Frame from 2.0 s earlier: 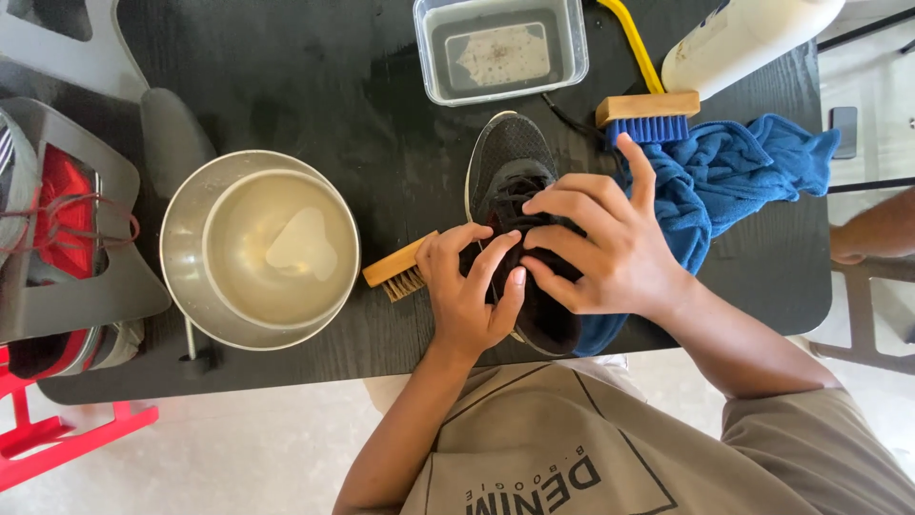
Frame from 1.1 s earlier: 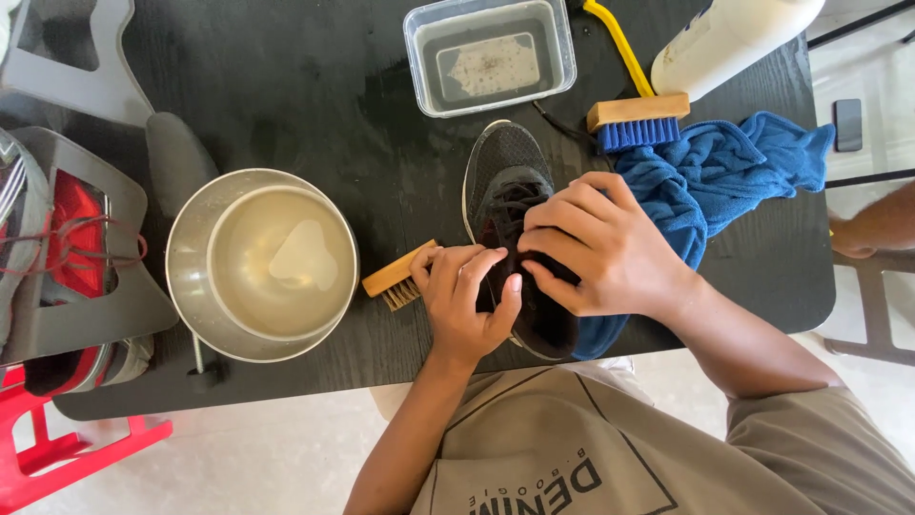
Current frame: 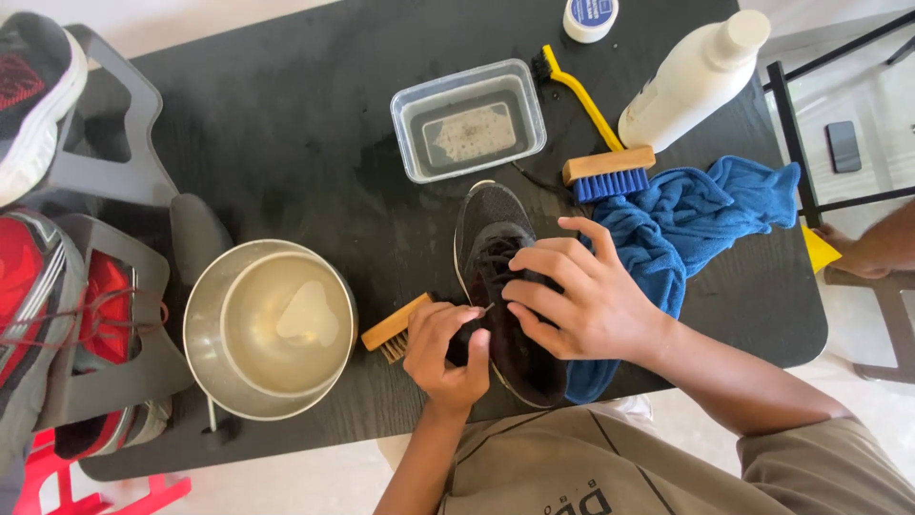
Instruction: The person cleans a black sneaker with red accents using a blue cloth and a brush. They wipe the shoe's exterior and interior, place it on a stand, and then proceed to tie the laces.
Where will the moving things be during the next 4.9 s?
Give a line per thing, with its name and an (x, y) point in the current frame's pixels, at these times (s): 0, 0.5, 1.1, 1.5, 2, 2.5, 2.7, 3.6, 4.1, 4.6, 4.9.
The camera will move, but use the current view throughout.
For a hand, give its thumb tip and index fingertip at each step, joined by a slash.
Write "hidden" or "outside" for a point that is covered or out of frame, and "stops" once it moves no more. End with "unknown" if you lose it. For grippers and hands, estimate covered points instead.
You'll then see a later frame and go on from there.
left hand: (486, 324)/(481, 312) (469, 306)/(482, 299) (473, 304)/(487, 298) (477, 306)/(489, 299) (480, 305)/(490, 299) (490, 314)/(489, 297) (501, 319)/(486, 297) (489, 321)/(524, 295) (500, 318)/(530, 303) (502, 346)/(481, 369) (499, 330)/(486, 338)
right hand: (511, 305)/(517, 298) (505, 304)/(513, 304) (502, 302)/(500, 292) (503, 302)/(501, 293) (502, 302)/(504, 297) (508, 295)/(511, 295) (505, 295)/(515, 297) (564, 238)/(550, 236) (541, 284)/(527, 277) (537, 307)/(529, 279) (535, 316)/(537, 283)

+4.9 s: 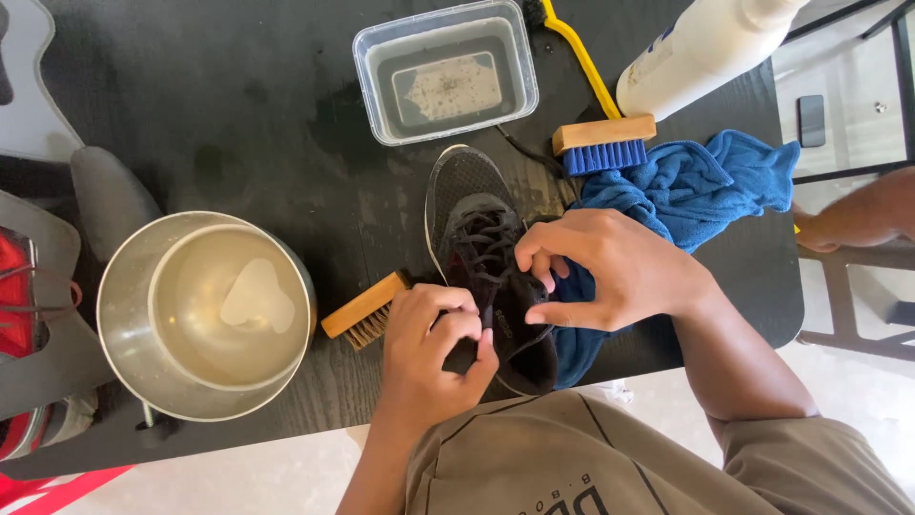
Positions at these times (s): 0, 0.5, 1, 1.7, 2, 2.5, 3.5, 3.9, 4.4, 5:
left hand: (484, 330)/(469, 340) (503, 279)/(506, 275) (456, 300)/(473, 283) (488, 288)/(496, 285) (453, 309)/(461, 292) (485, 303)/(480, 299) (488, 303)/(476, 287) (512, 281)/(510, 295) (511, 293)/(513, 307) (493, 343)/(500, 343)
right hand: (525, 314)/(528, 275) (525, 295)/(530, 282) (543, 275)/(546, 269) (534, 287)/(538, 273) (534, 284)/(535, 274) (537, 288)/(535, 273) (539, 289)/(543, 273) (535, 297)/(543, 262) (541, 286)/(531, 270) (556, 276)/(548, 266)

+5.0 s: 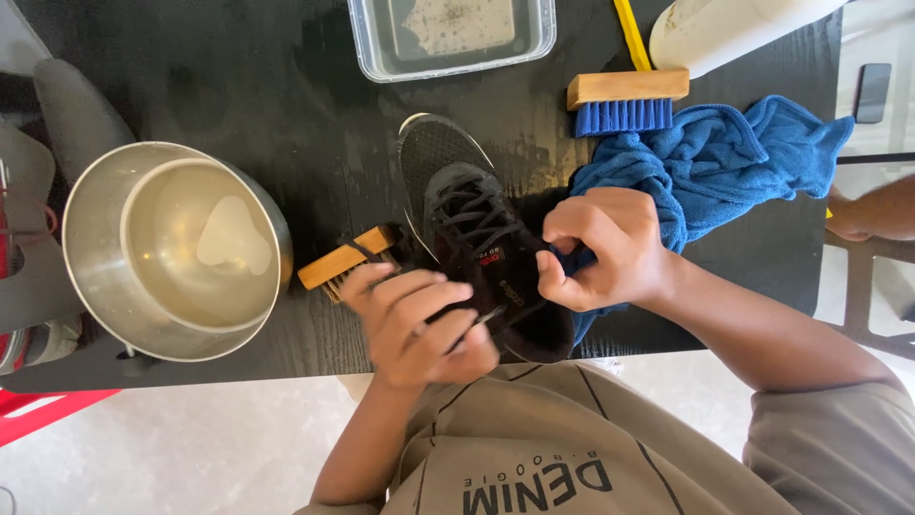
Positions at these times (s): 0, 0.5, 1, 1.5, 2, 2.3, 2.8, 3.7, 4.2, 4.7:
black sneaker with red accents: (485, 240) (477, 245) (468, 244) (462, 241) (475, 243) (468, 245) (445, 248) (452, 242) (451, 246) (450, 252)
black shoelace: (473, 223) (466, 222) (456, 217) (455, 217) (475, 221) (454, 221) (433, 219) (450, 223) (436, 222) (438, 231)
left hand: (463, 319)/(474, 318) (447, 300)/(444, 265) (456, 277)/(455, 271) (457, 282)/(464, 281) (491, 286)/(477, 263) (484, 297)/(458, 270) (463, 304)/(448, 308) (457, 291)/(447, 292) (458, 297)/(453, 285) (466, 302)/(451, 285)
right hand: (543, 251)/(537, 239) (535, 253)/(521, 233) (498, 268)/(481, 249) (573, 297)/(589, 299) (603, 215)/(562, 245) (521, 245)/(519, 240) (461, 228)/(447, 232) (480, 254)/(497, 248) (466, 251)/(458, 263) (464, 261)/(473, 244)

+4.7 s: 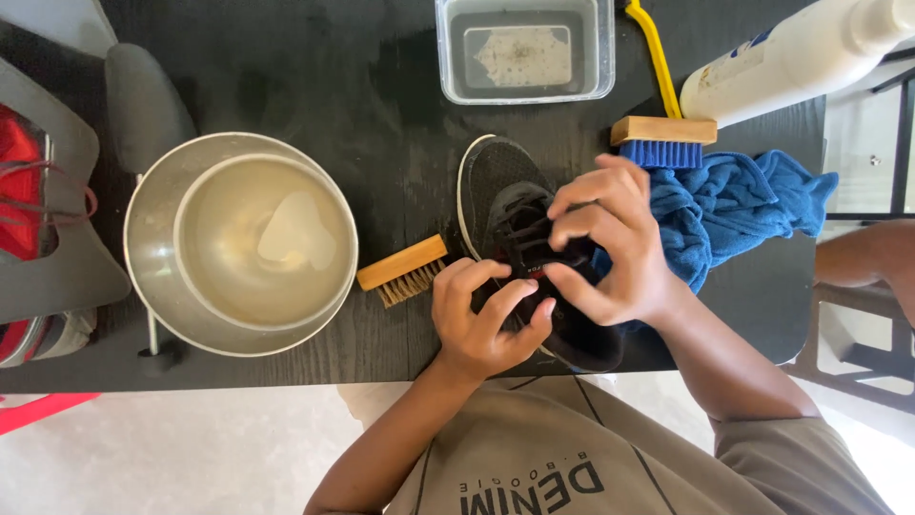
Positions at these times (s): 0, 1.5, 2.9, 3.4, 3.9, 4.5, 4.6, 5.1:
left hand: (546, 302)/(531, 286) (548, 308)/(535, 286) (546, 303)/(530, 291) (492, 285)/(494, 269) (510, 267)/(510, 266) (506, 266)/(513, 258) (514, 274)/(516, 254) (548, 322)/(542, 267)
right hand: (553, 262)/(556, 248) (606, 225)/(613, 223) (593, 231)/(591, 233) (550, 257)/(551, 266) (541, 255)/(544, 258) (532, 252)/(535, 260) (535, 251)/(539, 257) (549, 251)/(549, 249)

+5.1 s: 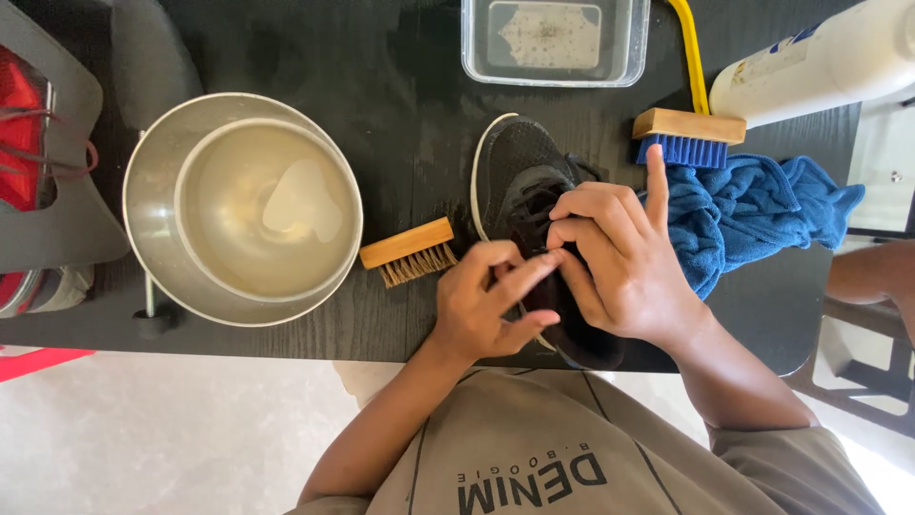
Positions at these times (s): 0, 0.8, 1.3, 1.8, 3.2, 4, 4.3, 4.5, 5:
black sneaker with red accents: (545, 243) (550, 260) (563, 265) (556, 253) (552, 238) stops
black shoelace: (535, 216) (563, 226) (567, 231) (560, 218) (573, 205) (572, 209) (572, 202) (557, 207) (565, 211)
left hand: (551, 315)/(550, 257) (528, 290)/(562, 239) (566, 263)/(558, 260) (547, 247)/(552, 249) (553, 219)/(546, 193) (528, 210)/(529, 217) (563, 230)/(562, 215) (561, 232)/(561, 236) (520, 224)/(514, 230)
right hand: (559, 242)/(559, 240) (634, 236)/(641, 217) (603, 290)/(627, 298) (575, 285)/(564, 235) (564, 301)/(575, 235) (569, 299)/(569, 225) (570, 299)/(569, 224) (573, 300)/(568, 221) (568, 294)/(576, 217)

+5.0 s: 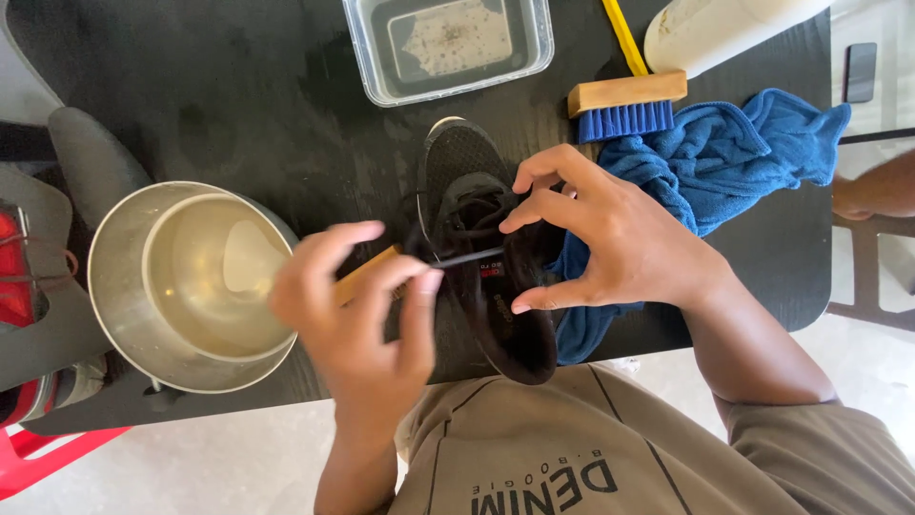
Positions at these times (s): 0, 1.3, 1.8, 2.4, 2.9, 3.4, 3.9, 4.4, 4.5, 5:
black shoelace: (472, 236) (473, 227) (480, 224) (482, 220) (488, 225) (490, 227) (488, 227) (475, 231) (477, 227) (481, 225)
left hand: (425, 261)/(426, 266) (439, 249)/(452, 239) (495, 250)/(497, 256) (497, 249)/(498, 242) (494, 245)/(500, 246) (490, 250)/(496, 250) (478, 253)/(483, 262) (456, 276)/(443, 277) (481, 281)/(456, 263) (487, 273)/(477, 260)
right hand: (514, 307)/(506, 227) (515, 314)/(506, 225) (516, 311)/(508, 226) (518, 308)/(510, 223) (543, 238)/(507, 226) (525, 257)/(498, 230) (516, 246)/(498, 229) (535, 250)/(512, 230) (524, 259)/(518, 234) (538, 235)/(550, 248)

